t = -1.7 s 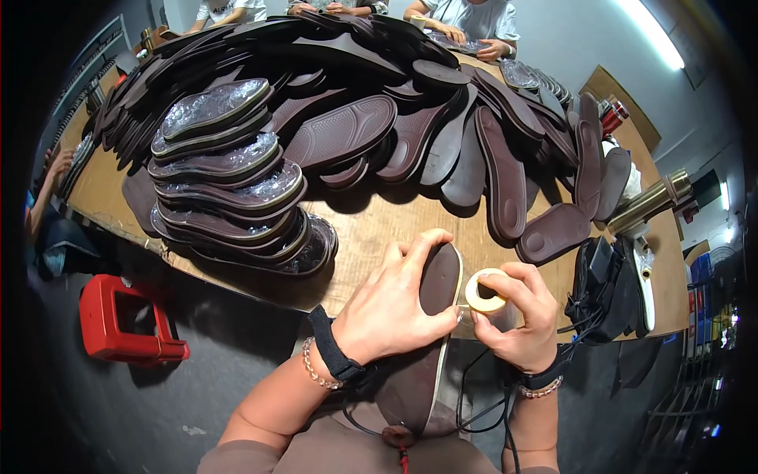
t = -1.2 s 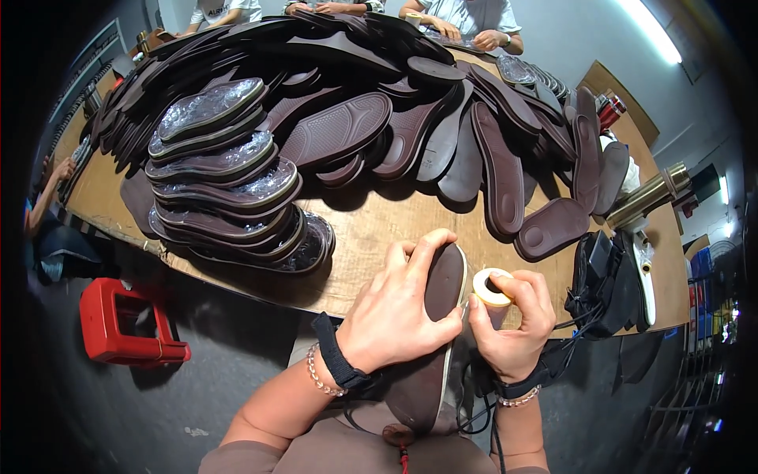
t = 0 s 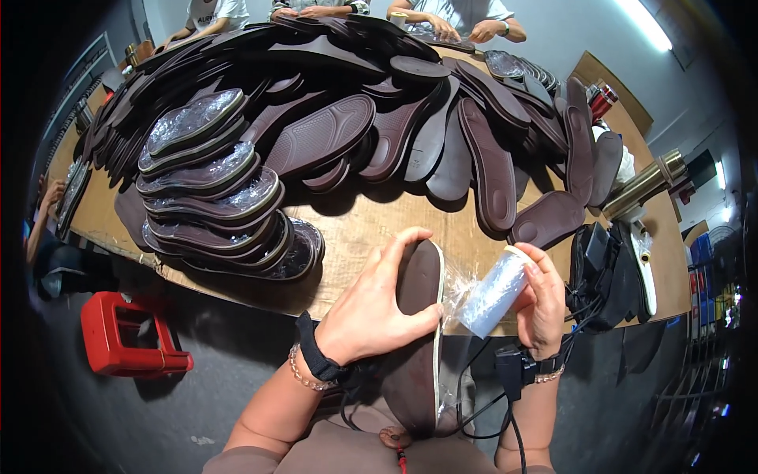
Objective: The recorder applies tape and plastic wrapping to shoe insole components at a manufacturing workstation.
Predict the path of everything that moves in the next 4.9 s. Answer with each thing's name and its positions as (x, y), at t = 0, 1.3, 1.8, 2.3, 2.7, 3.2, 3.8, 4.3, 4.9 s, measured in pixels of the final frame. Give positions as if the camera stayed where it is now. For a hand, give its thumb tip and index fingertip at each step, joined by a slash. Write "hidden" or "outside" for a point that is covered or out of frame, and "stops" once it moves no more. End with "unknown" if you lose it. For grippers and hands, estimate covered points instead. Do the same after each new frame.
brown insole with pale edge: (417, 338) (397, 311) (409, 306) (410, 328) (410, 335) (408, 333) (410, 331) (408, 336) (414, 288)
roll of clear tape: (495, 292) (563, 266) stops
left hand: (436, 309)/(422, 236) (381, 277)/(326, 211) (410, 286)/(342, 210) (426, 318)/(373, 230) (434, 326)/(388, 237) (430, 328)/(384, 234) (430, 326)/(388, 230) (424, 322)/(388, 241) (377, 278)/(321, 236)
right hand: (529, 261)/(517, 244) (575, 250)/(596, 232) (439, 322)/(428, 290) (442, 306)/(432, 284) (443, 316)/(442, 300) (442, 315)/(437, 302) (437, 308)/(438, 299) (431, 284)/(431, 260) (536, 297)/(556, 275)

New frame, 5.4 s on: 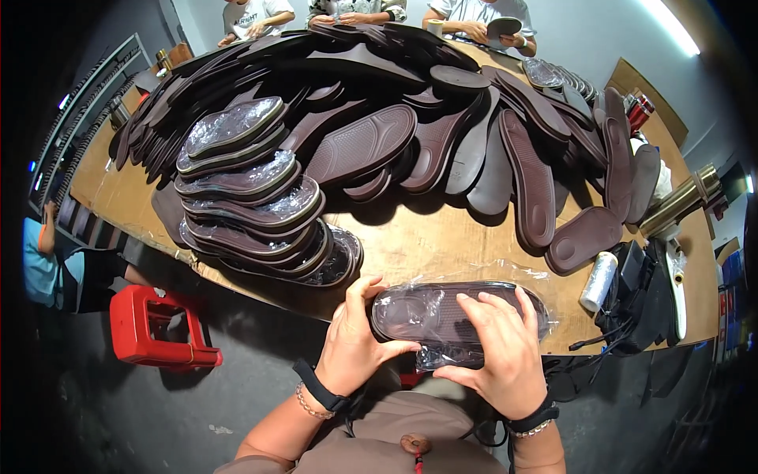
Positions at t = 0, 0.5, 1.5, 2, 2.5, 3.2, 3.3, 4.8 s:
left hand: (417, 348)/(376, 275) (392, 349)/(399, 267) (400, 278)/(403, 268) (401, 279)/(406, 269) (435, 333)/(445, 312) (433, 303)/(428, 294) (433, 303)/(428, 294) (440, 297)/(436, 286)
right hand: (436, 376)/(468, 295) (454, 336)/(461, 297) (450, 344)/(460, 343) (442, 329)/(450, 329) (463, 330)/(470, 321) (441, 348)/(467, 317) (440, 349)/(466, 319) (423, 382)/(457, 333)

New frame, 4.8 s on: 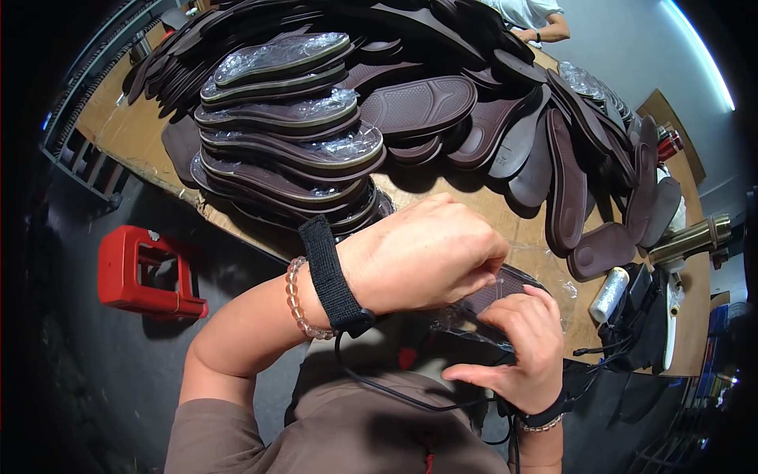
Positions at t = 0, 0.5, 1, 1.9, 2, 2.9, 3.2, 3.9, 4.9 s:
brown insole with pale edge: (490, 295) (493, 295) (494, 286) (486, 286) (486, 284) (504, 291) (507, 289) (487, 309) (498, 302)
left hand: (481, 280)/(478, 268) (482, 278)/(481, 265) (465, 315)/(457, 306) (463, 326)/(465, 318) (463, 328)/(466, 318) (486, 303)/(478, 294) (490, 304)/(477, 293) (477, 304)/(481, 289) (478, 308)/(479, 292)
right hand: (445, 368)/(488, 320) (455, 341)/(471, 333) (467, 336)/(478, 330) (475, 342)/(491, 339) (472, 342)/(487, 335) (475, 327)/(483, 321) (478, 315)/(491, 314) (454, 312)/(480, 289) (473, 303)/(481, 294)

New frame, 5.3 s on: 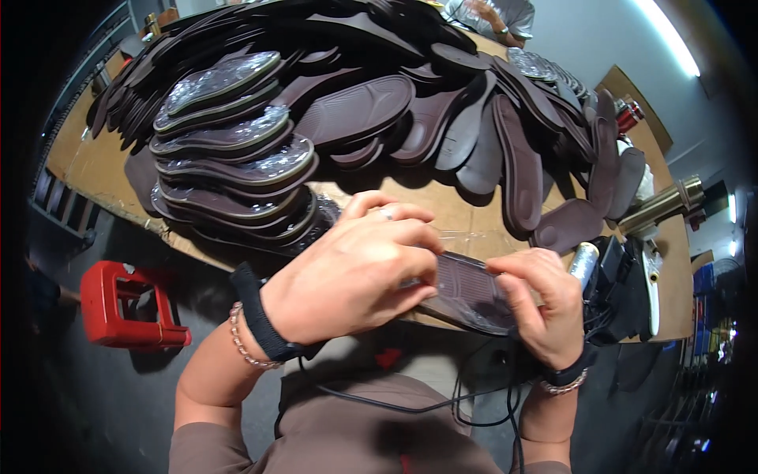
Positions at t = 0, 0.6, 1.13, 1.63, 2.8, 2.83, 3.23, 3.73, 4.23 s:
brown insole with pale edge: (456, 290) (468, 288) (470, 279) (470, 279) (470, 279) (470, 279) (470, 279) (470, 279) (431, 274)
left hand: (424, 295)/(421, 286) (411, 293)/(412, 283) (408, 283)/(411, 274) (412, 281)/(411, 270) (384, 261)/(401, 219) (384, 260)/(401, 216) (400, 226)/(396, 203) (415, 200)/(405, 195) (418, 197)/(404, 192)
right hand: (498, 285)/(495, 268) (527, 304)/(524, 297) (546, 303)/(551, 304) (558, 303)/(549, 297) (544, 302)/(545, 287) (545, 302)/(545, 287) (547, 297)/(546, 280) (538, 295)/(545, 280) (429, 250)/(436, 240)

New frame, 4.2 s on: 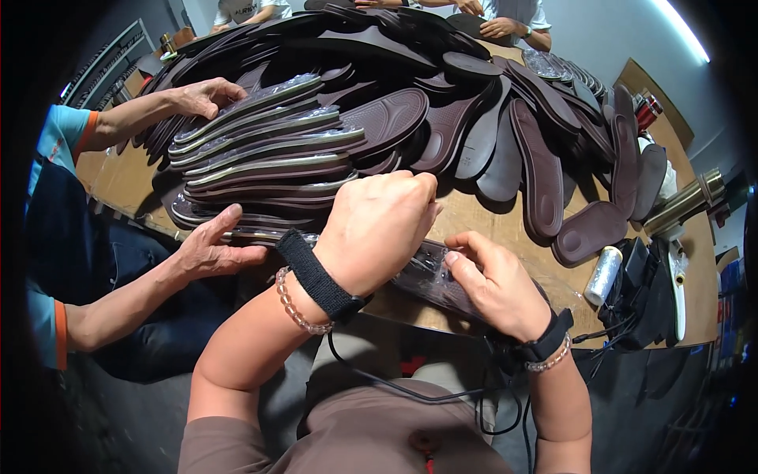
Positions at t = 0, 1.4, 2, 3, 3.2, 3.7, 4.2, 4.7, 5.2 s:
brown insole with pale edge: (448, 282) (455, 280) (462, 283) stops
left hand: (433, 207)/(420, 202) (436, 208)/(423, 207) (421, 226)/(408, 219) (535, 298)/(545, 281) (542, 337)/(553, 325) (520, 302)/(530, 292) (382, 263)/(401, 241) (383, 273)/(391, 266) (379, 272)/(391, 267)
right hand: (446, 258)/(454, 248) (432, 283)/(423, 262) (547, 293)/(577, 256) (554, 266)/(557, 262) (554, 266)/(556, 262) (548, 278)/(549, 274) (547, 297)/(548, 289) (545, 318)/(543, 305) (541, 326)/(539, 311)

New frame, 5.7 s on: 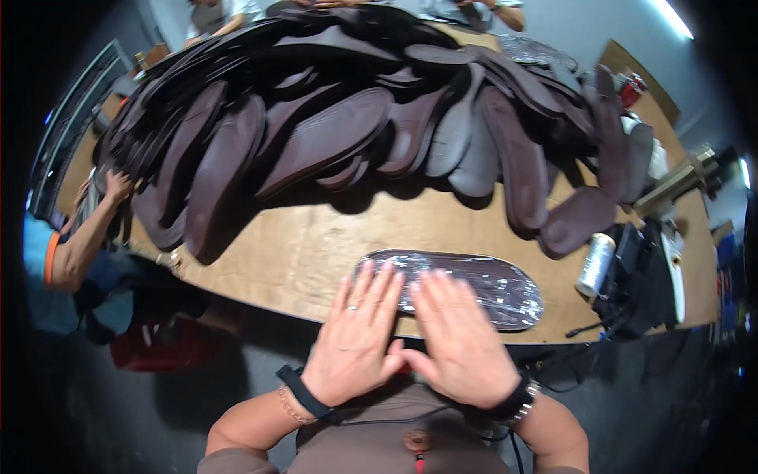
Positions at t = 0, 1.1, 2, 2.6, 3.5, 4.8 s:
brown insole with pale edge: (448, 289) (449, 289) (397, 269) (371, 262) (280, 253) (280, 253)
roll of clear tape: (595, 264) (595, 264) (595, 264) (595, 264) (595, 264) (480, 325)
brown textured insole: (328, 139) (328, 139) (328, 139) (328, 139) (384, 158) (451, 253)
left hand: (392, 342)/(396, 277) outside/(385, 407) (371, 322)/(367, 255) (326, 285)/(323, 238) outside (487, 369)/(486, 293)
right hand: (409, 352)/(419, 286) (494, 333)/(523, 286) (444, 332)/(460, 274) (435, 311)/(444, 263) (453, 161)/(455, 170) (452, 372)/(500, 295)

